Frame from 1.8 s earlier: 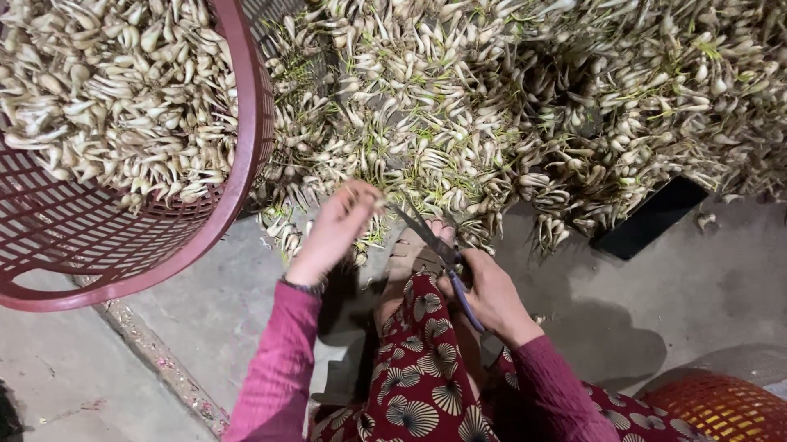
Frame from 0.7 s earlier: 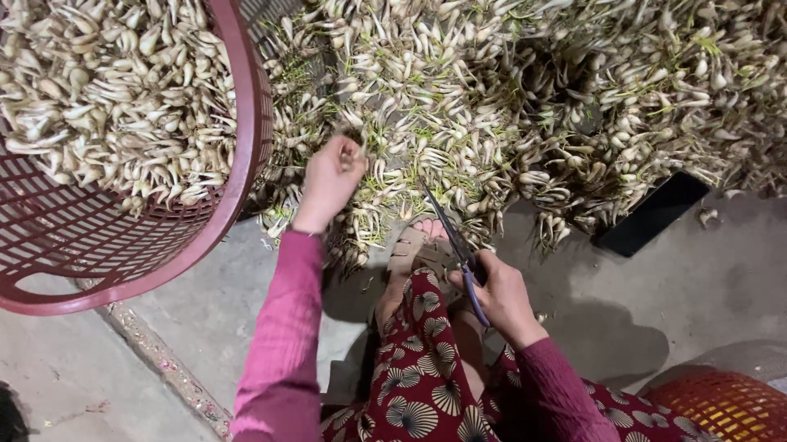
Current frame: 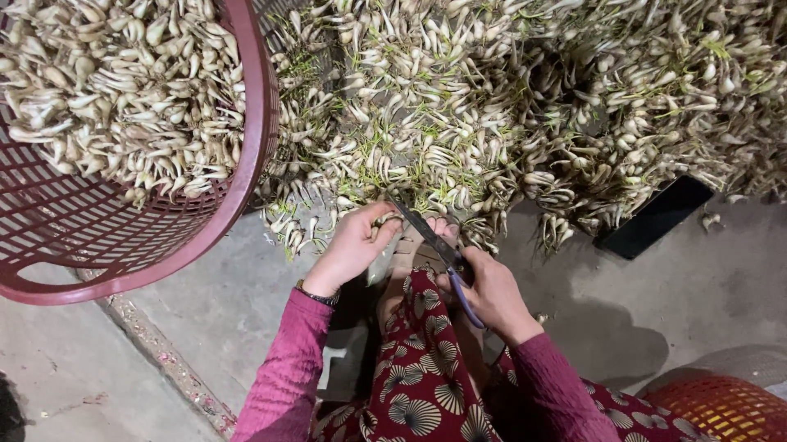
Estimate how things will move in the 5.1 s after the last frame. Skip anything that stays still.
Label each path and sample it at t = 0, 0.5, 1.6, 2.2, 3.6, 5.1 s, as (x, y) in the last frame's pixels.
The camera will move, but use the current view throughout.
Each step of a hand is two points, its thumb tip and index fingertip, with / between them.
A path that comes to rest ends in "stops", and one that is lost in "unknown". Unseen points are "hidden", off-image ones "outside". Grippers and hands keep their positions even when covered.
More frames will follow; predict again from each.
small white shallot bulb: hidden hidden (329, 210) (382, 223) hidden hidden
left hand: (394, 227)/(400, 217) (222, 151)/(61, 94) (334, 214)/(326, 200) (378, 230)/(380, 214) (296, 257)/(307, 247) (363, 204)/(360, 194)
right hand: (439, 285)/(459, 266) (450, 277)/(477, 277) (435, 292)/(451, 278) (436, 290)/(455, 279) (443, 285)/(457, 280) (445, 293)/(467, 284)

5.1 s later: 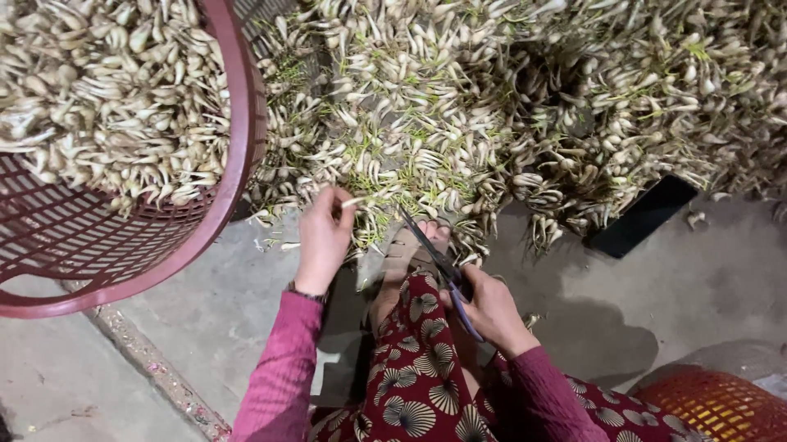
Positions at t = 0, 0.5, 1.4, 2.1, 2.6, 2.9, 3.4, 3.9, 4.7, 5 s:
small white shallot bulb: (350, 203) (387, 245) hidden hidden hidden hidden hidden hidden hidden hidden
small white shallot bulb: hidden hidden (354, 220) (366, 231) hidden hidden hidden hidden hidden hidden
left hand: (356, 209)/(354, 200) (388, 254)/(397, 247) (355, 229)/(359, 216) (365, 236)/(372, 216) (364, 252)/(375, 243) (337, 228)/(330, 222) (338, 221)/(348, 219) (340, 228)/(338, 204) (339, 202)/(331, 195) (333, 219)/(324, 210)
right hand: (440, 299)/(462, 290) (438, 299)/(453, 283) (436, 298)/(453, 284) (433, 297)/(449, 274) (436, 296)/(457, 287) stops

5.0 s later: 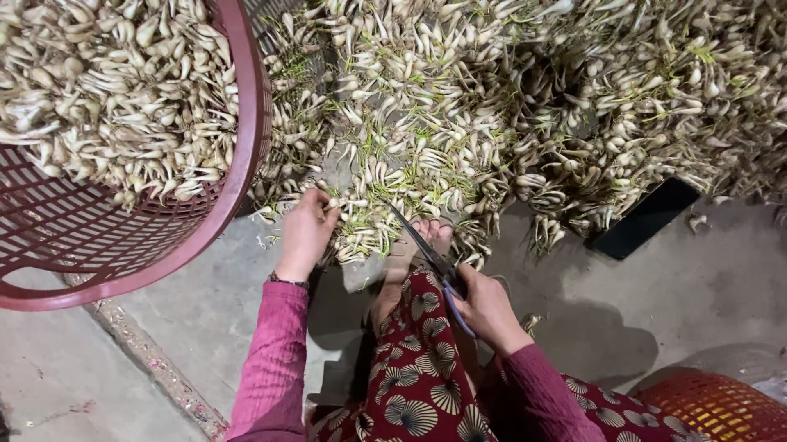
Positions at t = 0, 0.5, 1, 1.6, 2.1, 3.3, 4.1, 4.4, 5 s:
purple-handled scissors: (440, 266) (439, 273) (441, 269) (448, 264) (445, 266) (446, 266) (456, 265) stops
small white shallot bulb: (331, 203) (374, 218) hidden hidden hidden hidden hidden hidden hidden
left hand: (337, 214)/(328, 205) (366, 218)/(372, 210) (358, 231)/(375, 223) (295, 190)/(288, 175) (325, 184)/(315, 180) (306, 190)/(297, 189) (329, 125)/(318, 92) (352, 183)/(355, 163) (371, 140)/(359, 135)

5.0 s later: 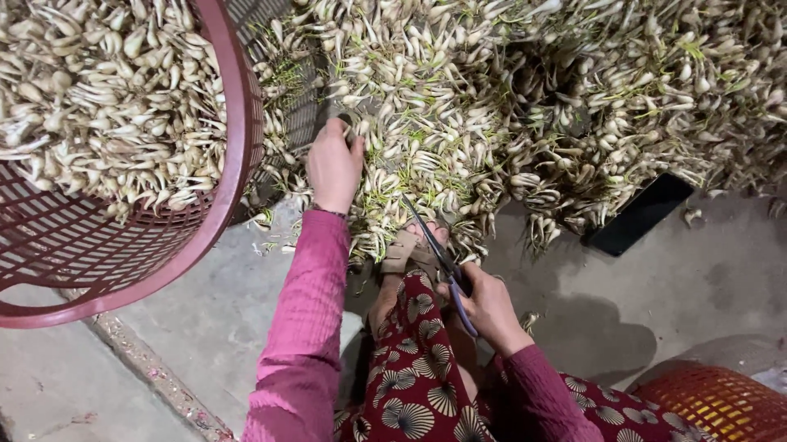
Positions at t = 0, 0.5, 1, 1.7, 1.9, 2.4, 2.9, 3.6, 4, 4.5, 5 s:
small white shallot bulb: (348, 130) (374, 217) hidden hidden hidden hidden hidden hidden hidden hidden hidden
small white shallot bulb: hidden hidden hidden hidden hidden hidden hidden (373, 211) (394, 223) hidden hidden
left hand: (359, 140)/(346, 135) (388, 219)/(397, 214) (321, 215)/(334, 206) (338, 200)/(334, 191) (336, 202)/(324, 177) (361, 175)/(371, 166) (314, 131)/(311, 123) (371, 207)/(378, 196) (392, 228)/(397, 221) (337, 128)/(343, 126) (392, 112)/(383, 99)

